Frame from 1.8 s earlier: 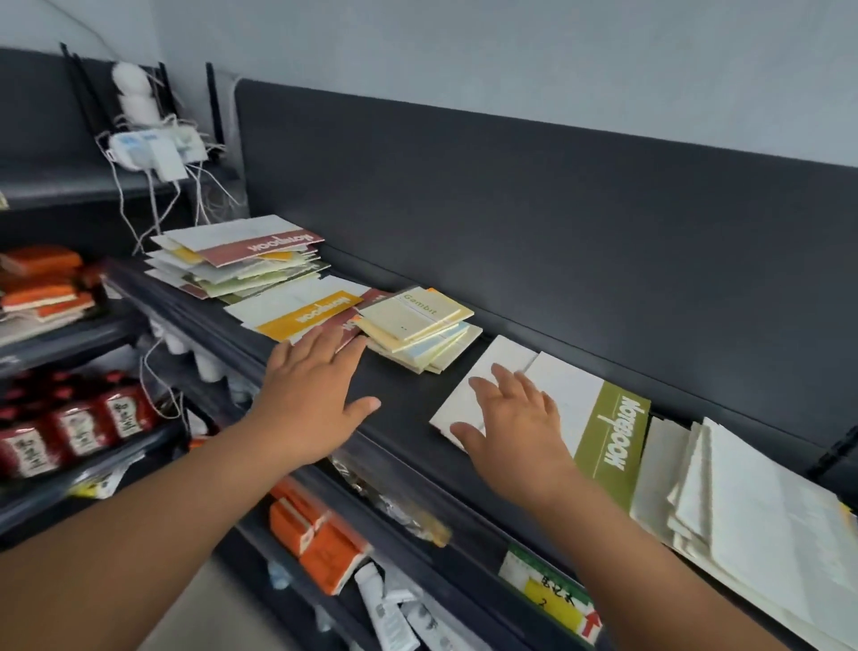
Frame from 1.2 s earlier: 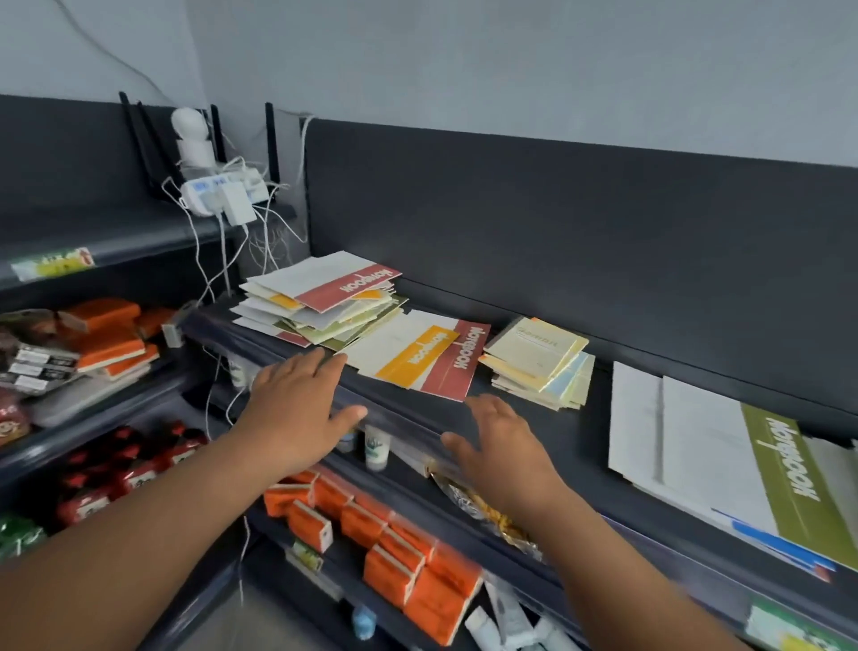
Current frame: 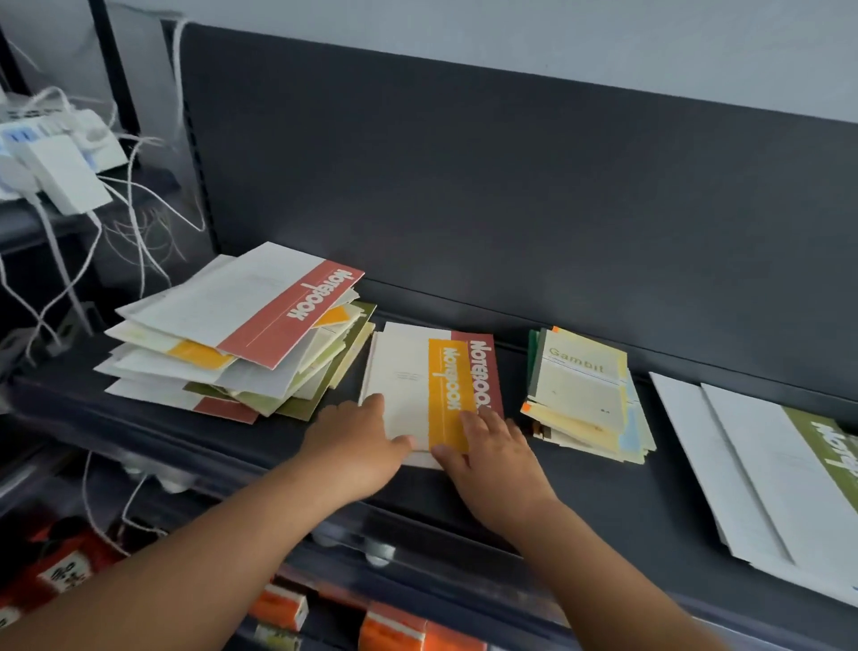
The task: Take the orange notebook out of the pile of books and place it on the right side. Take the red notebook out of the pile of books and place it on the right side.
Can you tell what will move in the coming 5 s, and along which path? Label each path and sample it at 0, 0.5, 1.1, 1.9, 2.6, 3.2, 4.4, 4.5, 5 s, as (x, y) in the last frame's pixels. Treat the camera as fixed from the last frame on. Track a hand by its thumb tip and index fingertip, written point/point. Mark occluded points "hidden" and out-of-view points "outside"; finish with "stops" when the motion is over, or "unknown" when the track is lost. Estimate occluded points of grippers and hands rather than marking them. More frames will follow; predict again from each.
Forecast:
small orange and white notebook: (422, 392) (419, 388) (431, 325) outside outside outside hidden hidden hidden
small orange and white notebook: hidden hidden (379, 315) (816, 460) outside outside outside outside outside
large red and white notebook: (449, 376) (438, 375) (428, 323) (827, 451) outside outside (822, 464) (809, 466) (749, 482)
left hand: (413, 431)/(382, 406) (375, 414)/(383, 400) (351, 354)/(363, 322) (853, 551)/outside outside outside outside outside outside/(771, 449)
right hand: (435, 442)/(462, 407) (429, 435)/(454, 410) (474, 368)/(491, 373) outside outside outside outside outside outside

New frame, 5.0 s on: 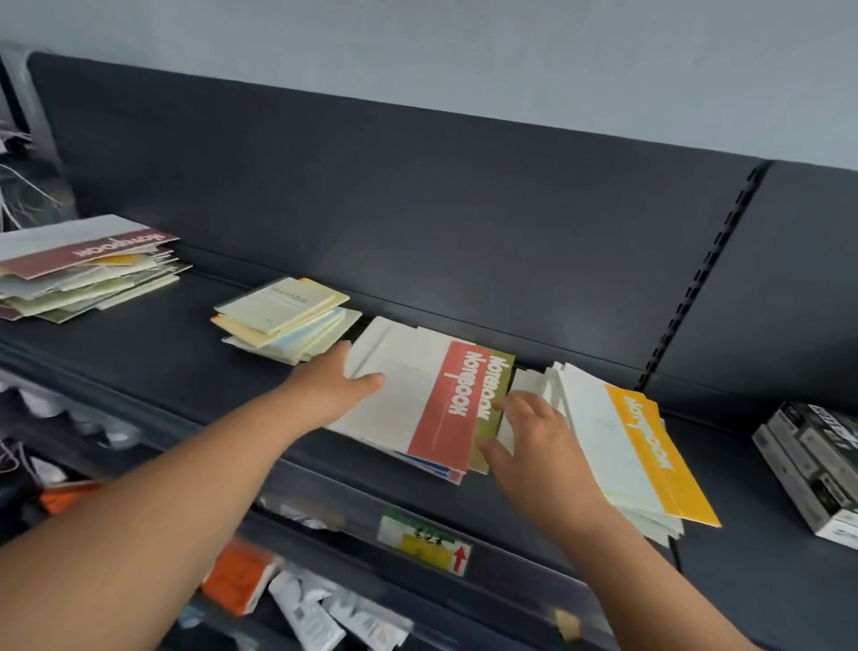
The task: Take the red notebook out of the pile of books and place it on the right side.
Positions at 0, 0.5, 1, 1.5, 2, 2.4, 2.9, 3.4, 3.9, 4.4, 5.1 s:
large red and white notebook: (413, 393) (422, 376) stops
large red and white notebook: (80, 243) (80, 243) (80, 243) (80, 243) (96, 261) (95, 262) (95, 260) (86, 251) (99, 234) (162, 295) (372, 377)
bunch of small orange and gray notebooks: hidden hidden hidden hidden hidden hidden hidden (122, 217) (148, 198) (236, 233) (417, 310)
left hand: (385, 370)/(345, 336) (67, 368)/(60, 304) outside outside outside/(5, 224) (8, 234)/(22, 231) (5, 236)/(22, 211) outside/(21, 232) (13, 235)/(41, 219) (108, 237)/(137, 263) (330, 324)/(352, 343)
right hand: (480, 430)/(490, 392) (174, 375)/(210, 332) outside/(37, 277) (33, 248)/(71, 240) (64, 242)/(102, 252) (70, 247)/(78, 261) (72, 250)/(94, 253) (66, 249)/(89, 251) (90, 246)/(104, 248) (169, 324)/(188, 311) (402, 443)/(420, 426)

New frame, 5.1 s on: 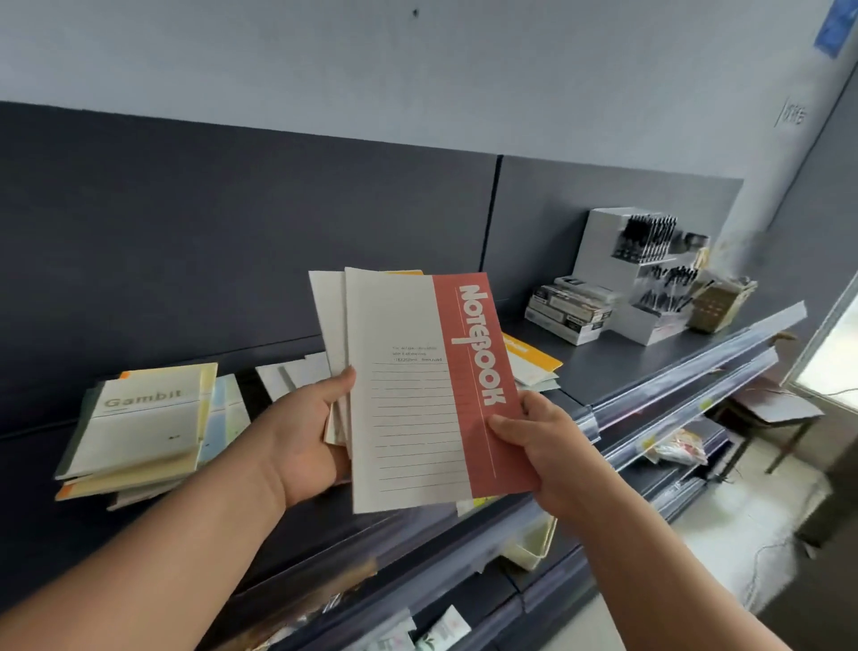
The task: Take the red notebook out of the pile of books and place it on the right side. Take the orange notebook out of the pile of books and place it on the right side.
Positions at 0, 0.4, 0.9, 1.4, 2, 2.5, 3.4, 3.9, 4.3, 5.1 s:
large red and white notebook: (434, 389) (413, 348) (387, 375) (376, 409) stops
bunch of small orange and gray notebooks: (332, 336) (323, 312) (266, 325) (416, 315) (516, 312) (514, 339) (506, 353) stops
left hand: (361, 372)/(387, 378) (338, 332)/(352, 333) (233, 354)/(241, 337) (382, 342)/(380, 342) (477, 326)/(477, 323) (476, 352)/(464, 352) (432, 375)/(394, 337) outside unknown
right hand: (486, 417)/(484, 399) (457, 364)/(456, 354) (424, 370)/(419, 366) (459, 327)/(454, 344) (540, 337)/(538, 338) (541, 350)/(541, 345) (479, 356)/(471, 327) (186, 522)/(182, 450) outside outside

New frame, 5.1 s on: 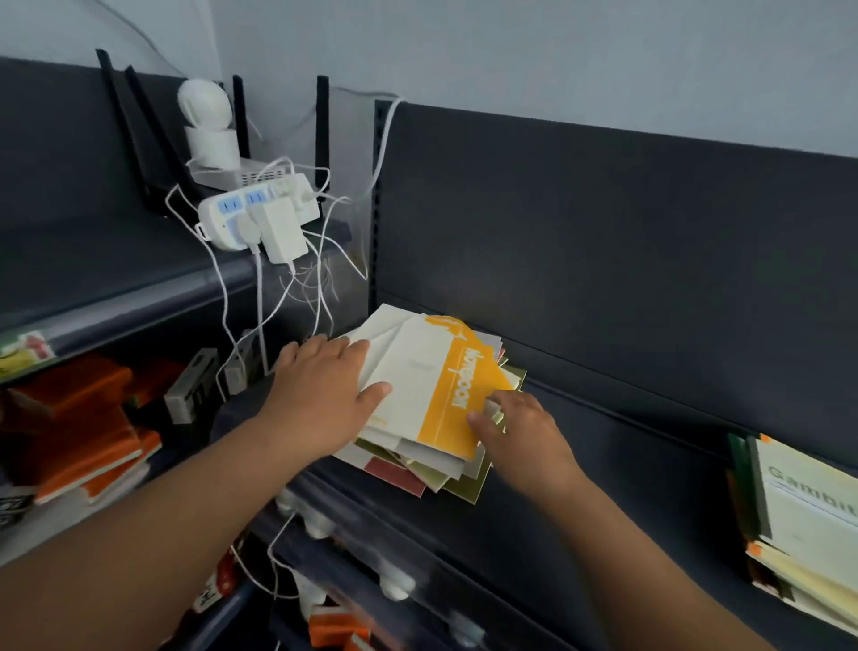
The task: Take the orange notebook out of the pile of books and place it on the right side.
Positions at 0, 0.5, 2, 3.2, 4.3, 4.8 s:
bunch of small orange and white notebooks: (426, 383) (430, 385) (475, 376) outside outside outside
left hand: (389, 376)/(367, 338) (406, 370)/(385, 357) (421, 353)/(423, 312) outside outside outside
right hand: (469, 408)/(489, 388) (461, 394)/(489, 404) (504, 386)/(517, 377) unknown

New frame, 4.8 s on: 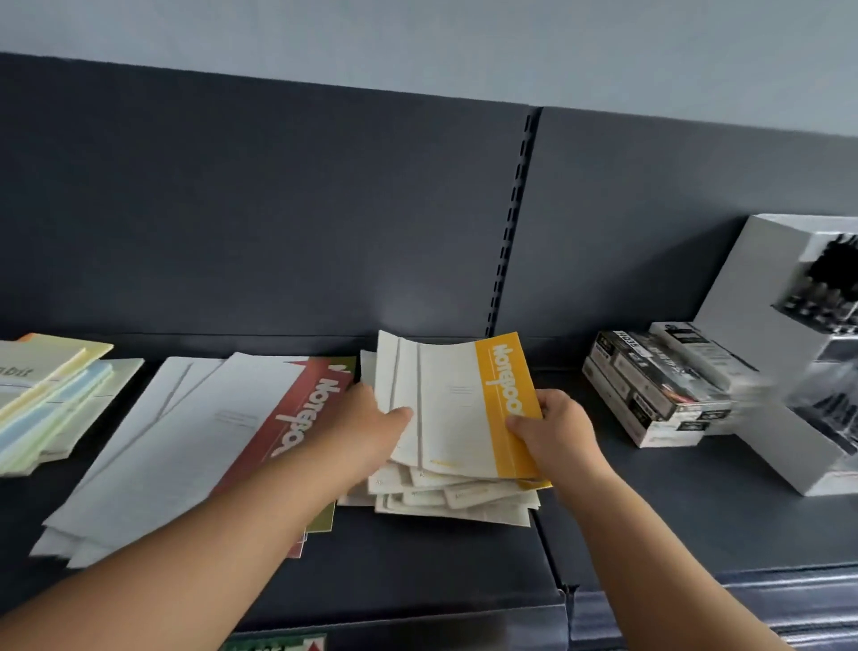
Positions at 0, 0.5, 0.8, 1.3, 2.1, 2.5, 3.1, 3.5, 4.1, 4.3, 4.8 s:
left hand: (404, 401)/(381, 407) (408, 414)/(377, 362) (316, 430)/(282, 364) outside outside outside outside outside outside outside outside
right hand: (512, 409)/(522, 390) (503, 414)/(508, 384) (406, 426)/(416, 380) outside outside outside outside outside outside outside outside

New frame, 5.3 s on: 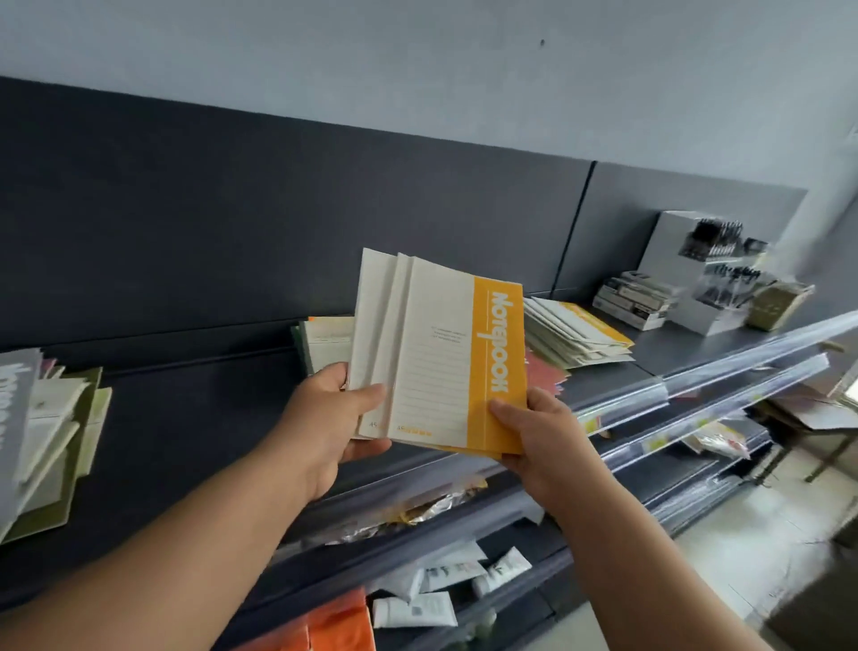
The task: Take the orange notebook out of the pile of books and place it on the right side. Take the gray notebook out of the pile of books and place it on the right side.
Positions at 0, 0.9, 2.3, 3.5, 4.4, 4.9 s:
bunch of small orange and white notebooks: (445, 356) (666, 369) (577, 320) hidden hidden hidden
left hand: (382, 386)/(386, 372) (636, 367)/(639, 359) (570, 313)/(542, 302) (372, 594)/(250, 561) outside outside
right hand: (490, 401)/(486, 389) (708, 392)/(704, 384) (602, 315)/(590, 310) (415, 501)/(373, 444) (6, 451)/(20, 407) outside/(43, 397)

